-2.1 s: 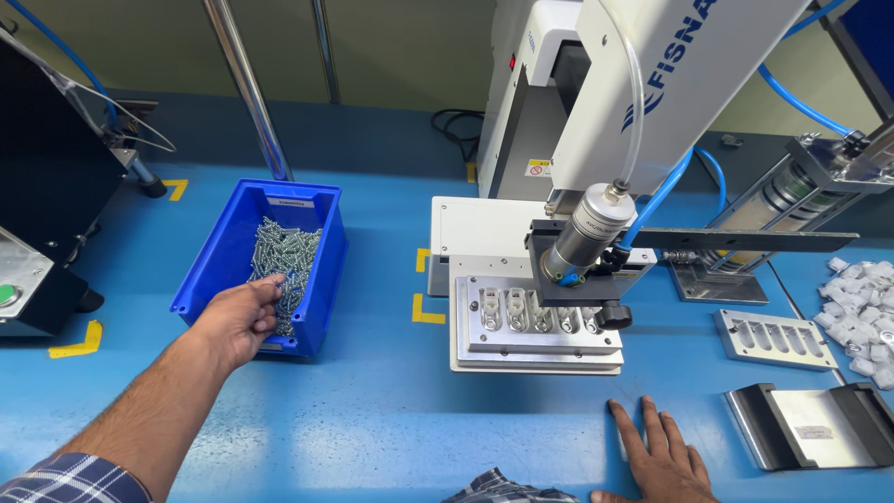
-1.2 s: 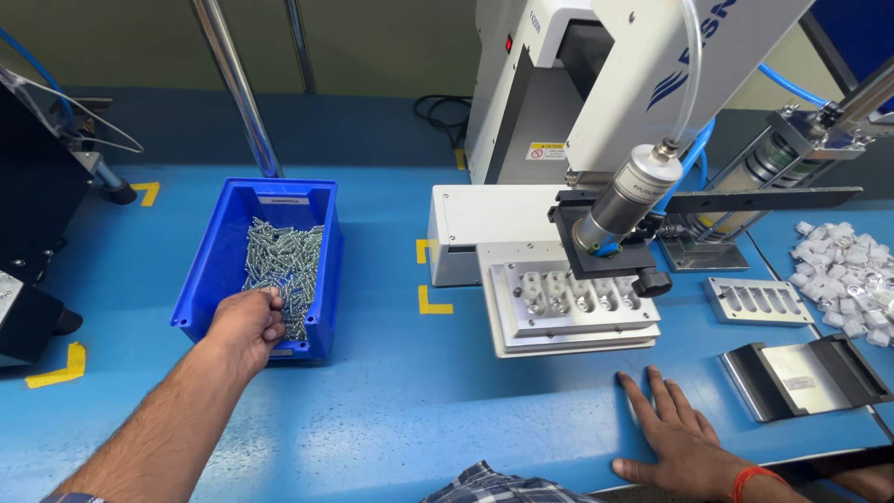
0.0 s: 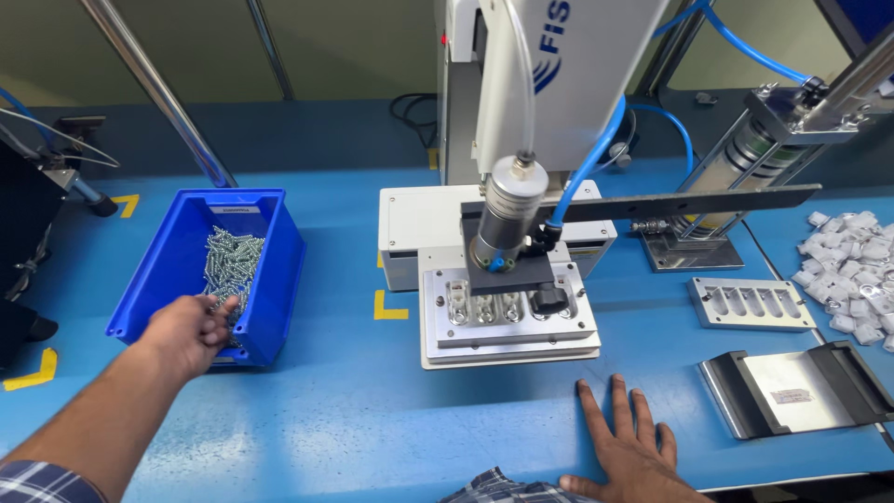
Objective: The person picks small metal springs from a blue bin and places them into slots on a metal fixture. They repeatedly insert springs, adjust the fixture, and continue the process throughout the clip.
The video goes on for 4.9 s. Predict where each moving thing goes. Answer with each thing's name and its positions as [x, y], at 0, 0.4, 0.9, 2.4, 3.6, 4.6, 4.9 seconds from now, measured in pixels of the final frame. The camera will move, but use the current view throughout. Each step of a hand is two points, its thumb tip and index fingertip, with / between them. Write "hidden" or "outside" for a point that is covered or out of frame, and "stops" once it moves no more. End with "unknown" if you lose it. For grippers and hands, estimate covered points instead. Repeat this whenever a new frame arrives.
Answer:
small bunch of metal springs: [221, 310] [194, 325] [530, 304] [457, 370] [451, 326] [395, 355] [376, 358]
left hand: [210, 302]/[215, 299] [174, 284]/[193, 280] [507, 289]/[511, 315] [469, 382]/[483, 319] [426, 335]/[459, 333] [391, 355]/[412, 387] [382, 362]/[400, 376]
right hand: [561, 482]/[581, 394] [615, 419]/[618, 405] [548, 337]/[548, 300] [482, 362]/[479, 349] [465, 292]/[438, 313] [417, 364]/[411, 341] [425, 331]/[424, 316]

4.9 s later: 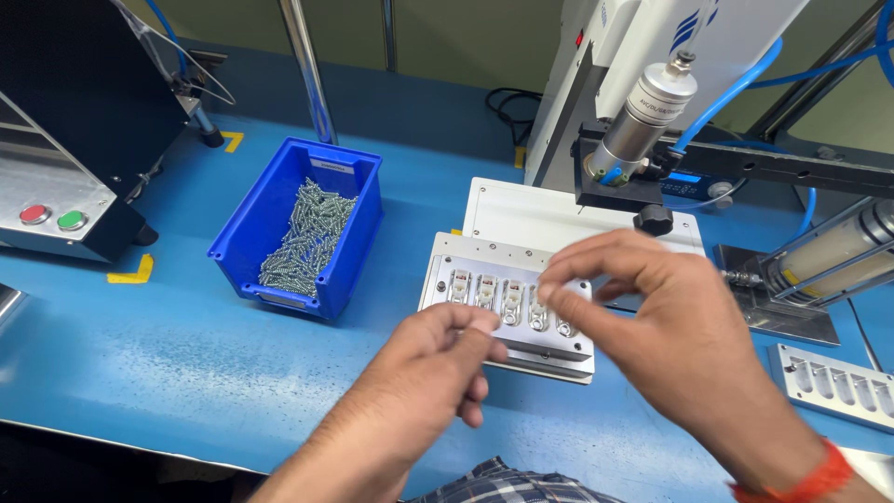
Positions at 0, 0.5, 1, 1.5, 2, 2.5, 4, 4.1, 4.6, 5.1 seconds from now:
small bunch of metal springs: [482, 327] [438, 351] [441, 328] [468, 318] [449, 295] [425, 317] [460, 282] [462, 281] hidden hidden
left hand: [491, 331]/[500, 350] [448, 354]/[458, 352] [448, 340]/[448, 334] [465, 325]/[471, 316] [444, 294]/[464, 295] [424, 315]/[442, 326] [383, 313]/[397, 335] [383, 312]/[398, 335] [384, 322]/[398, 340] [441, 348]/[427, 358]
right hand: [546, 310]/[543, 297] [519, 298]/[524, 287] [517, 297]/[523, 287] [492, 329]/[479, 308] [516, 273]/[504, 274] [485, 291]/[490, 279] [470, 283]/[476, 273] [471, 287]/[477, 278] [492, 360]/[483, 259] [501, 361]/[480, 266]

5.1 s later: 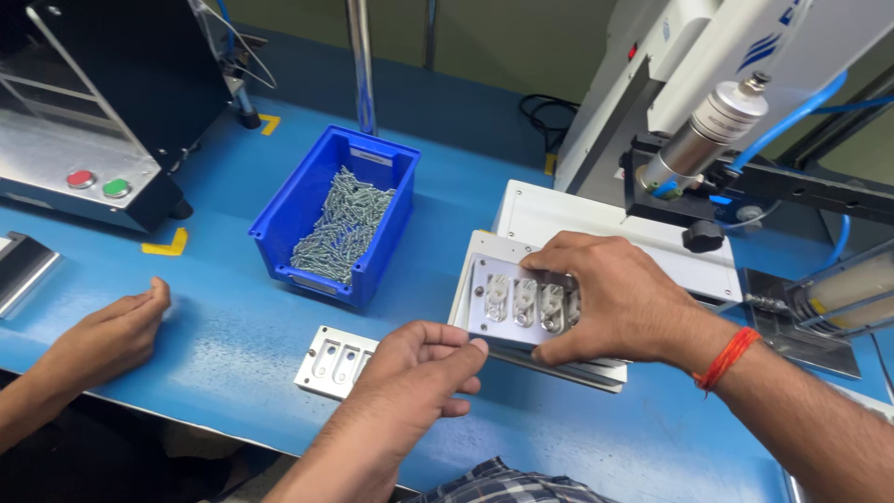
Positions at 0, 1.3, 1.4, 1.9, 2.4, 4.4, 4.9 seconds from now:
metal five-slot fixture with white parts: [548, 307] [301, 214] [301, 212] [323, 208] [323, 208] hidden hidden
empty metal five-slot fixture: [360, 370] [360, 370] [360, 370] [360, 370] [483, 383] [522, 397] [522, 397]
left hand: [490, 339]/[466, 349] [275, 230]/[285, 236] [272, 231]/[281, 237] [301, 284]/[295, 292] [440, 373]/[435, 369] [422, 443]/[421, 427] [423, 443]/[422, 427]
right hand: [543, 359]/[525, 263] [398, 347]/[385, 250] [450, 393]/[432, 325] [535, 460]/[517, 422] [516, 473]/[519, 395] unknown

